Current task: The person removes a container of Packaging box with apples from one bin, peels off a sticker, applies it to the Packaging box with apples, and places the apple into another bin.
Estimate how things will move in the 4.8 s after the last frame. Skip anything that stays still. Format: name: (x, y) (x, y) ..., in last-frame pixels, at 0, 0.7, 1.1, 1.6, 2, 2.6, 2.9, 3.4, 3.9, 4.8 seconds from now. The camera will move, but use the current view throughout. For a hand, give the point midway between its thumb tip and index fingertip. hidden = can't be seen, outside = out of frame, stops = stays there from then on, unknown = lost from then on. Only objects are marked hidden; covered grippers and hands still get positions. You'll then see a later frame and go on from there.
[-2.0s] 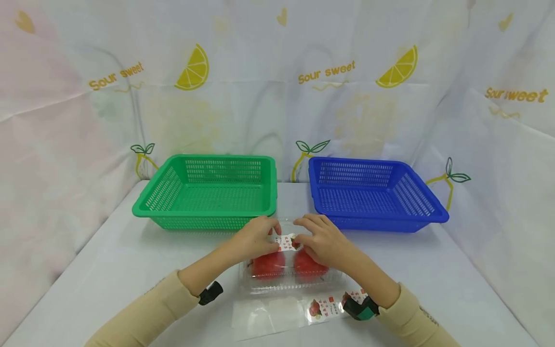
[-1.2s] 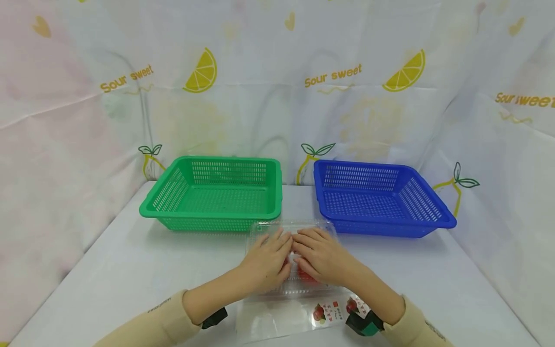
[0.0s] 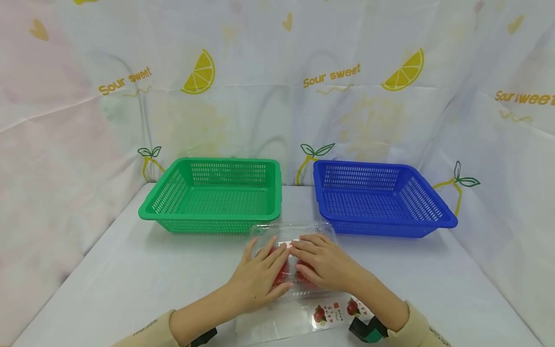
left hand: (287, 267) (286, 269) (283, 272) (278, 270) (275, 270) (259, 263) (243, 253) (243, 255) (246, 257) (243, 263)
right hand: (288, 259) (292, 259) (297, 259) (300, 259) (303, 257) (318, 250) (328, 243) (333, 240) (331, 247) (333, 251)

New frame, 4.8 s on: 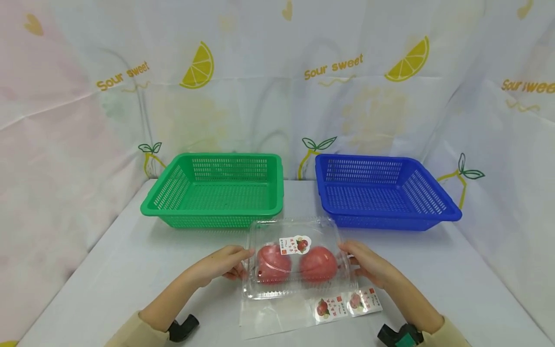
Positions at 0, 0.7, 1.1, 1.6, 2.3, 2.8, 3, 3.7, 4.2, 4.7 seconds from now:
clear plastic box with apples: (297, 258) (291, 261) (285, 260) (270, 253) (247, 231) (236, 214) (233, 208) (224, 192) (216, 186) (216, 180)
apple label sticker: (295, 245) (290, 247) (284, 245) (270, 237) (246, 215) (235, 200) (231, 194) (221, 179) (214, 171) (215, 167)
left hand: (246, 259) (237, 262) (228, 260) (212, 253) (183, 233) (174, 222) (172, 215) (163, 199) (162, 190) (168, 181)
right hand: (336, 246) (332, 250) (330, 245) (319, 235) (296, 221) (282, 203) (277, 196) (266, 180) (259, 173) (256, 170)

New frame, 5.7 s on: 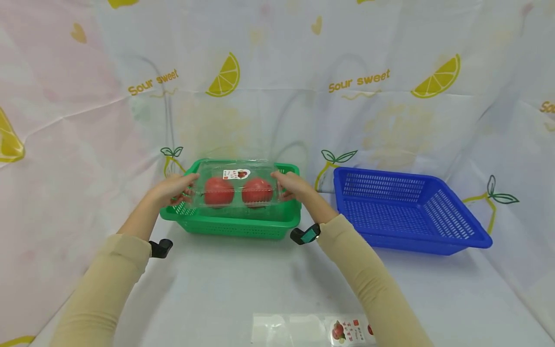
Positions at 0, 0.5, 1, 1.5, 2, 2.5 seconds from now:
left hand: (192, 182) (193, 183) (194, 184) (193, 189) (194, 192) (194, 193)
right hand: (271, 181) (269, 183) (266, 182) (263, 187) (264, 190) (261, 194)

